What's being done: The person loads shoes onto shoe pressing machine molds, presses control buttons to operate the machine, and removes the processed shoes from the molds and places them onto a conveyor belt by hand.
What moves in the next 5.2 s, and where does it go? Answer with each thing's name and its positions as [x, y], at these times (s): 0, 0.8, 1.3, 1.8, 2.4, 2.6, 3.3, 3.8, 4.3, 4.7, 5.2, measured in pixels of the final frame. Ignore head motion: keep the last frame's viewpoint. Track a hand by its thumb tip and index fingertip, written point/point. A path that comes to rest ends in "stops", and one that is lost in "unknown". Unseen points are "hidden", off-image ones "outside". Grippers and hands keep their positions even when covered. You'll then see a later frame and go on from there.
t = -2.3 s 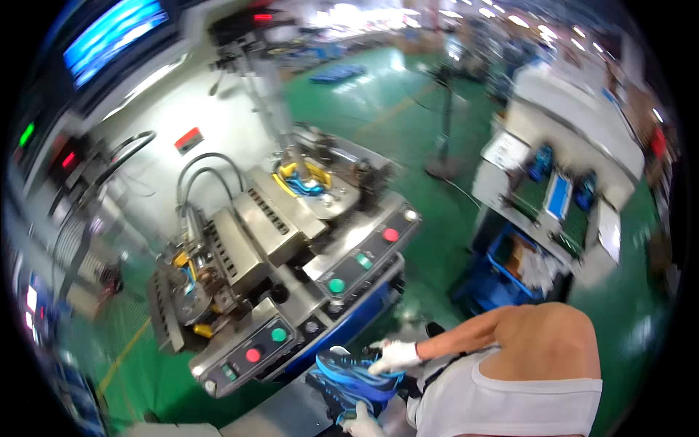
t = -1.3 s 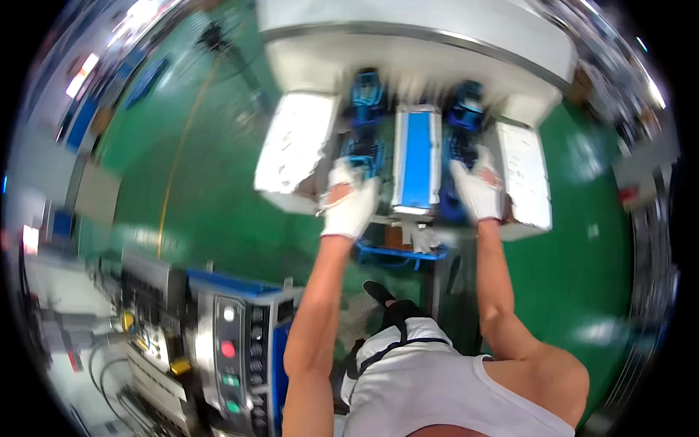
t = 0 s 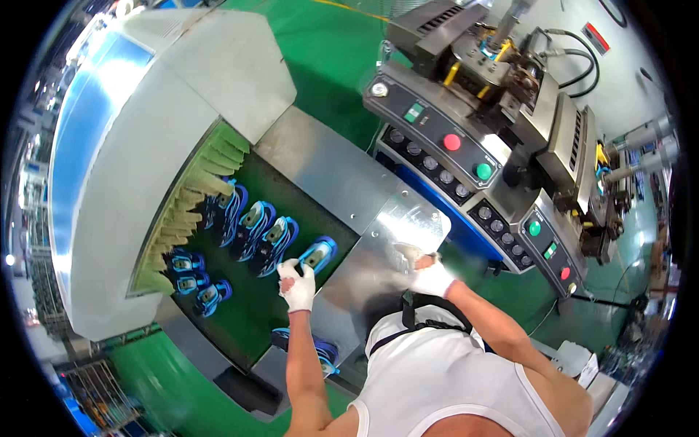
black and blue sneaker: [490, 49] [490, 49] [490, 49] [490, 49] [464, 53] [478, 42] [361, 238] [361, 253] [356, 242] stops
black and blue sneaker: [312, 259] [519, 199] [558, 186] [540, 170] [551, 176] [544, 157] [449, 71] [479, 70] [485, 46] stops
black and blue sneaker: [213, 297] [213, 297] [213, 297] [213, 297] [213, 297] [213, 297] [213, 297] [213, 297] [213, 297] [211, 297] [316, 249]
left hand: [302, 266]/[295, 264] [425, 132]/[428, 110] [464, 123]/[470, 102] [447, 67]/[457, 55] [454, 48]/[452, 33] [453, 51]/[452, 29] [354, 270]/[333, 256] [365, 270]/[352, 256] [258, 281]/[242, 286] [209, 300]/[208, 301] [318, 261]/[315, 255]
right hand: [394, 276]/[400, 253] [521, 232]/[508, 214] [561, 227]/[541, 189] [538, 213]/[524, 185] [543, 217]/[536, 192] [537, 191]/[530, 174] [443, 65]/[446, 67] [470, 67]/[479, 59] [472, 188]/[484, 153] [480, 253]/[496, 225] [359, 277]/[358, 241]

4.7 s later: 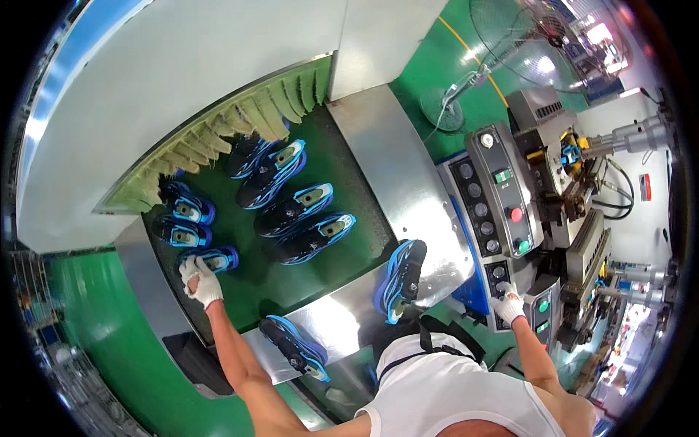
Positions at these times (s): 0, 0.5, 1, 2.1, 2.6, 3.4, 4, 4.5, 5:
black and blue sneaker: [401, 280] [401, 280] [401, 280] [401, 280] [401, 280] [399, 263] [441, 239] [439, 251] [423, 237]
black and blue sneaker: [595, 271] [595, 271] [595, 271] [568, 267] [427, 260] [438, 269] [464, 255] [444, 249] [458, 256]
black and blue sneaker: [210, 260] [436, 270] [577, 317] [599, 287] [571, 251] [592, 268] stops
left hand: [199, 259]/[195, 258] [388, 272]/[390, 265] [585, 271]/[598, 265] [551, 252]/[550, 232] [398, 265]/[385, 242] [397, 293]/[384, 271] [425, 248]/[414, 219] [421, 260]/[409, 229] [403, 241]/[390, 211]
right hand: [490, 301]/[506, 282] [423, 300]/[434, 265] [543, 320]/[538, 303] [578, 282]/[573, 279] [561, 244]/[559, 245] [424, 294]/[438, 274] [450, 262]/[447, 253] [426, 257]/[422, 256] [439, 261]/[435, 265]

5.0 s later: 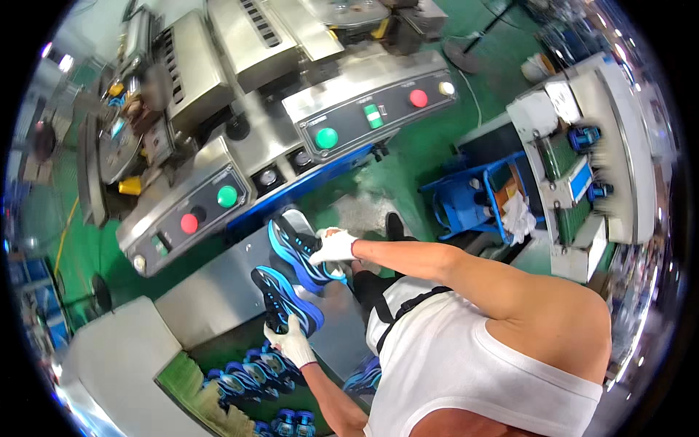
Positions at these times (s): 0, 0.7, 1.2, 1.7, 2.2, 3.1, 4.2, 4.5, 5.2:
black and blue sneaker: [285, 302] [539, 150] [559, 129] [584, 142] stops
black and blue sneaker: [305, 253] [546, 184] [559, 190] [597, 194] stops
black and blue sneaker: [118, 115] [118, 115] [118, 115] [118, 115] [118, 115] [118, 115] [104, 173] [234, 295] [307, 299]
black and blue sneaker: [282, 364] [282, 364] [282, 364] [282, 364] [308, 354] [262, 310] [184, 123] [132, 144] [165, 100]
left hand: [292, 317]/[268, 322] [497, 157]/[490, 124] [551, 143]/[551, 119] [432, 203]/[419, 192] [299, 351]/[300, 361] [215, 299]/[187, 296] [132, 209]/[102, 202] [258, 308]/[232, 308] [329, 293]/[312, 300]
right hand: [313, 263]/[324, 244] [549, 199]/[551, 205] [569, 183]/[577, 194] [577, 167]/[591, 162] [426, 200]/[423, 176] [290, 297]/[279, 266] [251, 150]/[245, 145] [139, 131]/[140, 125] [146, 105]/[151, 99]

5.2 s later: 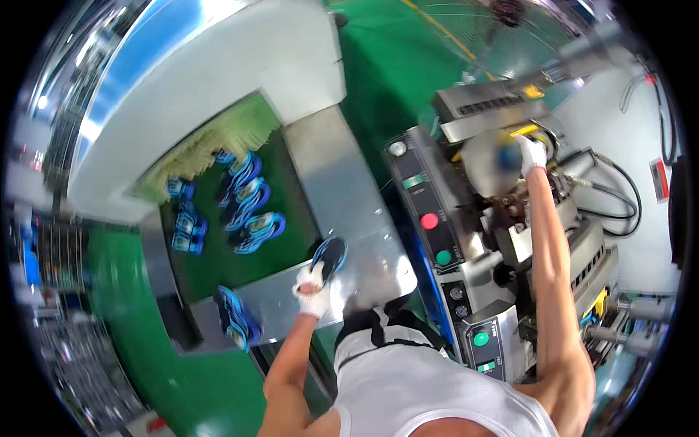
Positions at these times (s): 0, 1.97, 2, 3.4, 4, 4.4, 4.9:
black and blue sneaker: [325, 262] [327, 276] [327, 276] [327, 276] [327, 276] [322, 272] [370, 244]
black and blue sneaker: [590, 322] [590, 322] [590, 322] [378, 273] [356, 269] [359, 281] [392, 275]
black and blue sneaker: [516, 154] [536, 132] stops
black and blue sneaker: [188, 243] [443, 301] [461, 309] [564, 274] [581, 311] stops
left hand: [326, 282]/[321, 264] [514, 301]/[552, 303] [526, 299]/[560, 293] [333, 266]/[326, 236] [355, 296]/[335, 273] [320, 302]/[305, 277] [347, 271]/[325, 244]
right hand: [515, 135]/[516, 137] [449, 322]/[458, 307] [459, 335]/[467, 319] [547, 260]/[547, 265] [469, 311]/[494, 294] [348, 300]/[373, 287] [380, 283]/[383, 286]

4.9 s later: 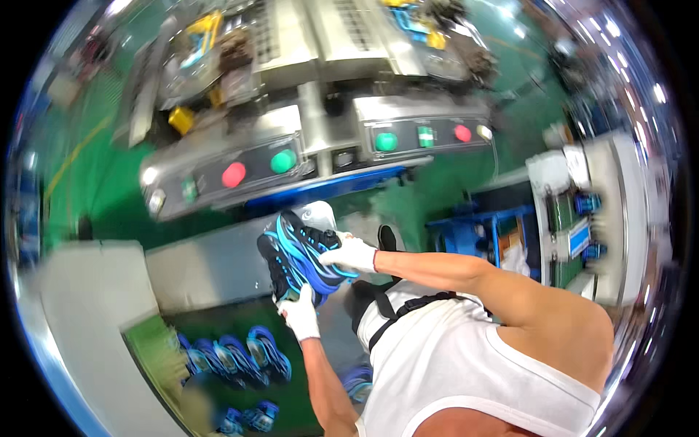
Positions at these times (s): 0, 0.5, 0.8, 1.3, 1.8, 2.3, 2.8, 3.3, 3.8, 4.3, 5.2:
black and blue sneaker: [282, 268] [478, 181] [543, 166] [570, 179] stops
black and blue sneaker: [313, 251] [515, 202] [565, 228] [586, 222] stops
black and blue sneaker: [197, 46] [197, 46] [197, 46] [197, 46] [197, 46] [197, 46] [197, 46] [197, 46] [197, 46] [197, 46] [175, 119]
black and blue sneaker: [269, 354] [269, 354] [269, 354] [269, 354] [269, 354] [292, 369] [261, 292] [370, 131] [349, 141] [344, 141] [340, 99]
left hand: [311, 288]/[284, 304] [446, 201]/[417, 171] [522, 175]/[516, 148] [525, 191]/[525, 164] [245, 385]/[251, 388] [293, 370]/[290, 370] [266, 288]/[245, 278] [263, 231]/[243, 222] [278, 238]/[261, 232] [240, 209]/[221, 199] [177, 113]/[160, 107]
right hand: [323, 263]/[329, 253] [501, 216]/[499, 220] [550, 233]/[557, 247] [566, 221]/[581, 223] [435, 211]/[431, 192] [376, 246]/[364, 224] [290, 302]/[268, 276] [386, 174]/[358, 167] [388, 160]/[385, 162] [387, 150]/[370, 157] [386, 174]/[360, 145]

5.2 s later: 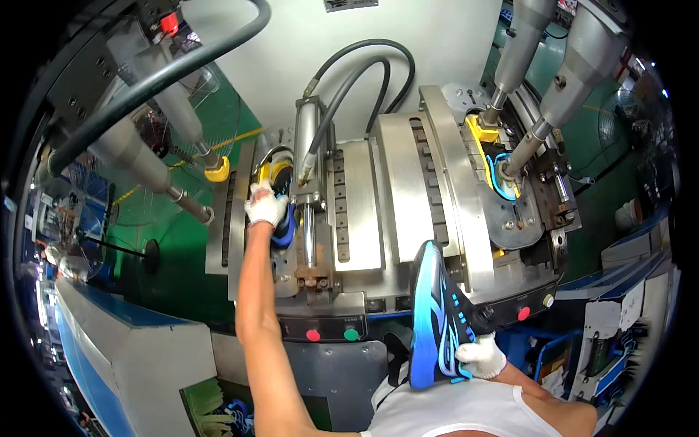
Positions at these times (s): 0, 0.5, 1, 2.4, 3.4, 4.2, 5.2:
black and blue sneaker: [283, 210] [271, 340] [342, 403] [348, 409] stops
black and blue sneaker: [501, 173] [501, 173] [501, 173] [501, 173] [501, 173] [469, 171] [366, 380]
black and blue sneaker: [440, 317] [313, 272] [300, 194] [274, 207] [274, 207] hidden hidden
black and blue sneaker: hidden hidden hidden outside [431, 400] [598, 295] [501, 166]
left hand: [285, 197]/[268, 183] [280, 350]/[257, 341] [357, 407]/[343, 407] outside [409, 375]/[408, 363] [451, 169]/[438, 168] [386, 386]/[363, 390]
right hand: [455, 356]/[448, 314] [335, 283]/[330, 269] [292, 190]/[297, 184] [435, 346]/[424, 314] [411, 383]/[422, 352] [538, 338]/[532, 333] [493, 174]/[500, 160]

